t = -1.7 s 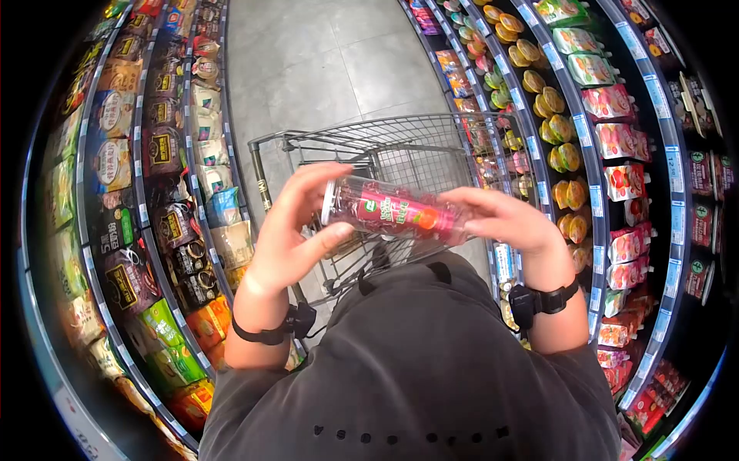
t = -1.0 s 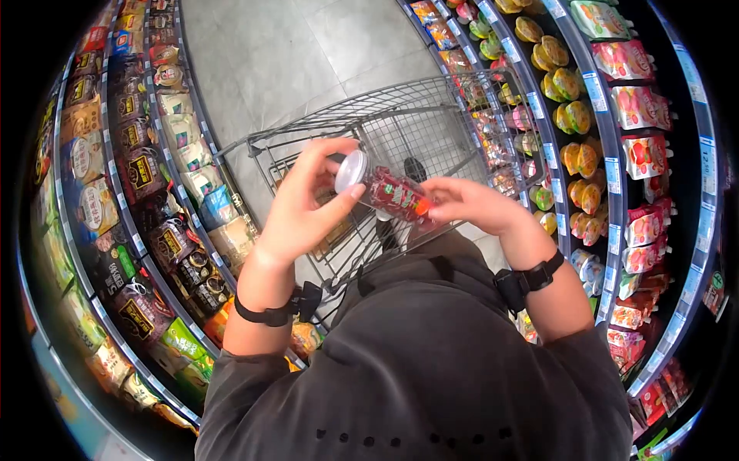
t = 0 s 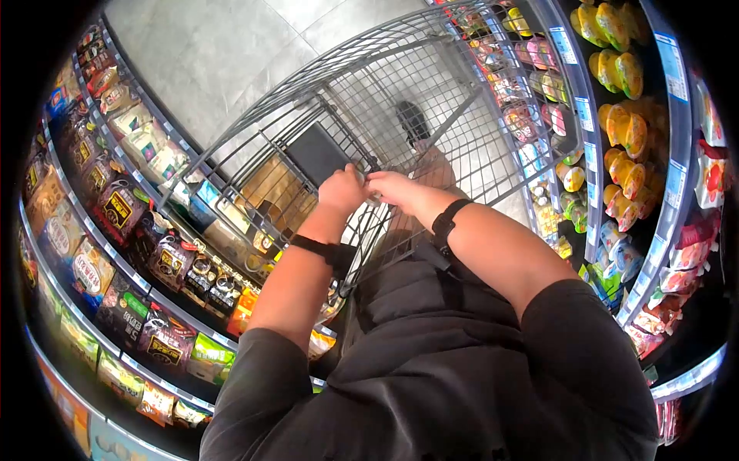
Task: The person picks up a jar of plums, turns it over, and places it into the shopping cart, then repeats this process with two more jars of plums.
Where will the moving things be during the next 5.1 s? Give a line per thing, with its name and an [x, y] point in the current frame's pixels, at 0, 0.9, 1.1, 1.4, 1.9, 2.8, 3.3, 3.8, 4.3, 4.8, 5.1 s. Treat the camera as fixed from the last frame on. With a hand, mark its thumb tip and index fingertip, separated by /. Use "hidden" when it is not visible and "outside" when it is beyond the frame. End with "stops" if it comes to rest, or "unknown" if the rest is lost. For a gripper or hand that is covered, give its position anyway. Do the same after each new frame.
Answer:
clear jar of red plums: [367, 181] [364, 162] [373, 161] [372, 160] [370, 173] [370, 173] [370, 173] hidden hidden hidden hidden
left hand: [372, 182]/[349, 173] [368, 177]/[352, 168] [366, 176]/[358, 164] [369, 174]/[362, 164] [357, 183]/[344, 165] [288, 310]/[282, 295] [328, 304]/[323, 282] [418, 312]/[423, 290] [578, 393]/[597, 383] [624, 415]/[638, 416] [651, 429]/[662, 433]
right hand: [361, 185]/[363, 177] [367, 180]/[365, 168] [368, 184]/[368, 171] [372, 183]/[370, 171] [396, 168]/[397, 159] [517, 253]/[511, 233] [551, 325]/[555, 313] [581, 365]/[586, 358] [612, 389]/[619, 385] [614, 422]/[628, 420] [618, 440]/[633, 443]

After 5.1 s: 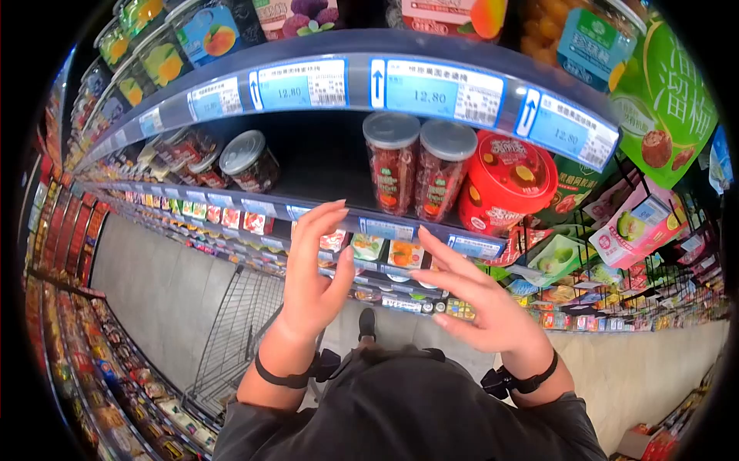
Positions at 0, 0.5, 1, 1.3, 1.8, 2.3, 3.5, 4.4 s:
clear jar of red plums: [393, 161] [393, 161] [386, 166] [358, 207] [364, 315] [333, 372] [195, 442] [173, 401]
left hand: [343, 248]/[343, 209] [372, 182]/[356, 122] [375, 189]/[360, 120] [369, 228]/[361, 166] [390, 336]/[371, 293] [353, 393]/[325, 363] outside/[176, 448] [174, 429]/[161, 414]
right hand: [442, 313]/[416, 270] [404, 284]/[367, 217] [405, 274]/[378, 213] [418, 303]/[386, 260] [449, 344]/[433, 294] [383, 390]/[353, 346] [181, 442]/[187, 431] [154, 396]/[156, 385]

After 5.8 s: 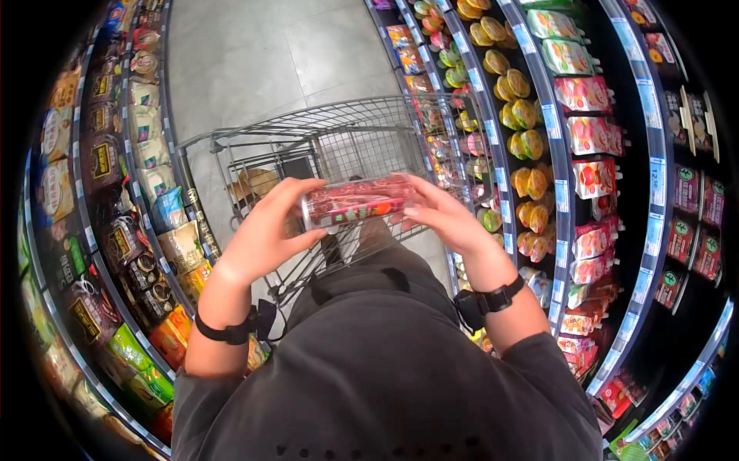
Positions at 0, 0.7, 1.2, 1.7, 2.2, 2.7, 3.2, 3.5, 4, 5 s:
left hand: [320, 233]/[324, 182] [352, 220]/[347, 202] [356, 224]/[348, 211] [354, 213]/[344, 209] [355, 210]/[347, 204] [343, 196]/[341, 188] [258, 264]/[243, 257] [258, 295]/[241, 290] [346, 328]/[332, 316] [514, 375]/[519, 366]
right hand: [407, 205]/[393, 175] [363, 202]/[357, 202] [358, 213]/[354, 216] [349, 213]/[347, 219] [351, 207]/[345, 200] [354, 195]/[335, 177] [260, 294]/[228, 280] [262, 337]/[234, 318] [360, 381]/[343, 359] [525, 404]/[537, 391]

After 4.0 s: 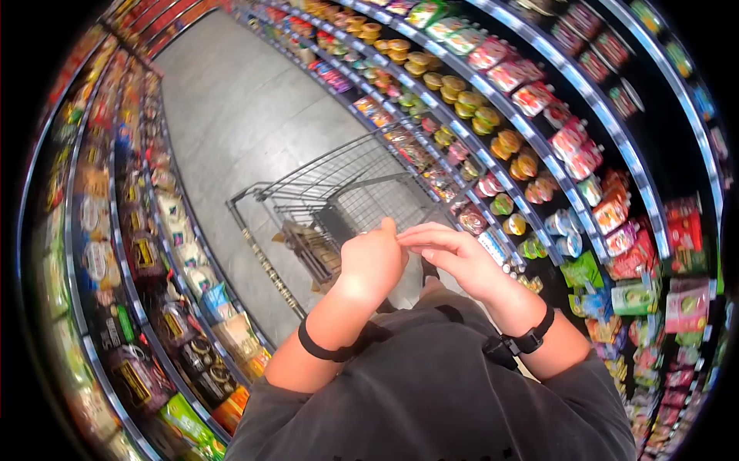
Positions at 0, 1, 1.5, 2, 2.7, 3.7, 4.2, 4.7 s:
left hand: [401, 245]/[385, 235] [579, 265]/[577, 252] [629, 289]/[633, 284] [643, 294]/[646, 290] [633, 279]/[636, 273] [616, 259]/[621, 253] [616, 267]/[619, 260] [618, 276]/[623, 269]
right hand: [425, 260]/[401, 234] [607, 276]/[606, 256] [639, 292]/[644, 270] [652, 294]/[658, 275] [645, 280]/[650, 260] [632, 258]/[633, 239] [633, 263]/[632, 248] [630, 272]/[631, 255]

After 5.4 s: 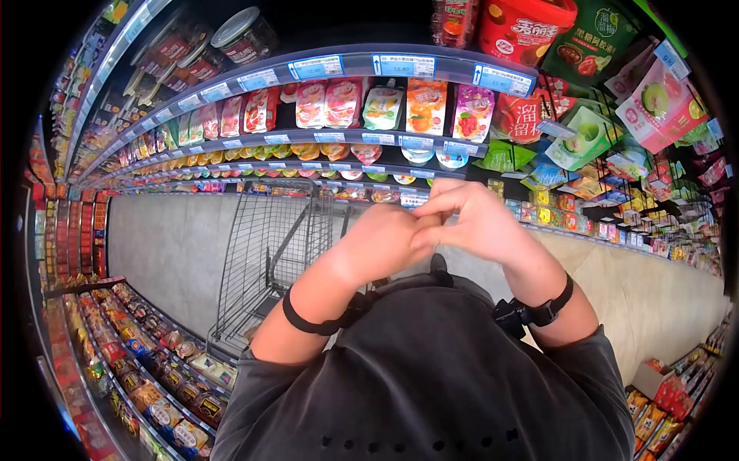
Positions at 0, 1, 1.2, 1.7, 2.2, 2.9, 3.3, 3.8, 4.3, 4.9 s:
clear jar of red plums: [456, 22] [456, 22] [456, 22] outside [407, 23] [433, 166] [317, 240] [220, 332] [216, 381] [207, 371]
left hand: [426, 237]/[424, 231] [429, 96]/[424, 93] [407, 28]/[404, 7] [449, 20]/outside [410, 20]/outside [390, 198]/[343, 139] [299, 285]/[267, 247] [245, 366]/[233, 349] [239, 386]/[225, 369] [230, 384]/[219, 371]
right hand: [419, 242]/[414, 214] [519, 140]/[500, 73] [510, 115]/[494, 40] [494, 88]/[467, 43] [463, 91]/[467, 29] [516, 209]/[504, 119] [372, 260]/[353, 156] [204, 348]/[186, 297] [215, 409]/[181, 388] [205, 385]/[180, 365]

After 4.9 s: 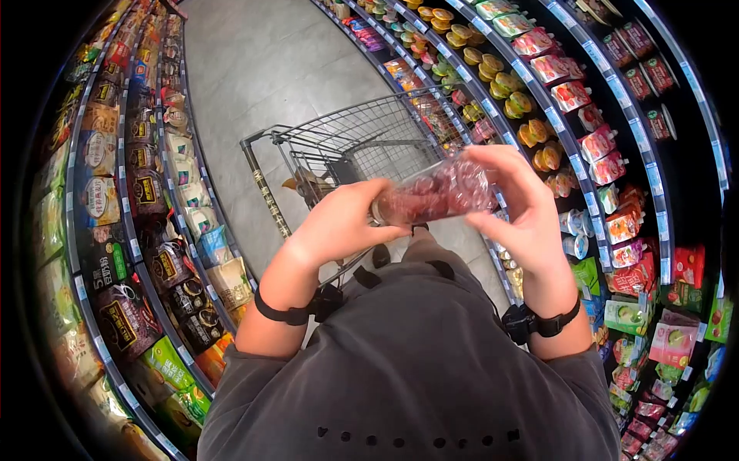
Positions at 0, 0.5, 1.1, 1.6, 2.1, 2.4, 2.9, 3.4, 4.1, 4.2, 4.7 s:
clear jar of red plums: [434, 192] [384, 160] [390, 160] [393, 177] [392, 183] [391, 187] [383, 180] stops
left hand: [402, 231]/[392, 199] [365, 172]/[353, 152] [395, 149]/[379, 138] [397, 176]/[385, 166] [392, 188]/[381, 179] [391, 187]/[382, 179] [385, 187]/[377, 180] [363, 185]/[356, 169] [315, 229]/[304, 208] [323, 230]/[314, 208] [373, 212]/[372, 185]
right hand: [464, 217]/[471, 151] [430, 128]/[418, 132] [412, 157]/[406, 161] [399, 181]/[395, 181] [394, 182]/[393, 187] [414, 152]/[410, 156] [459, 44]/[448, 44] [530, 27]/outside unknown

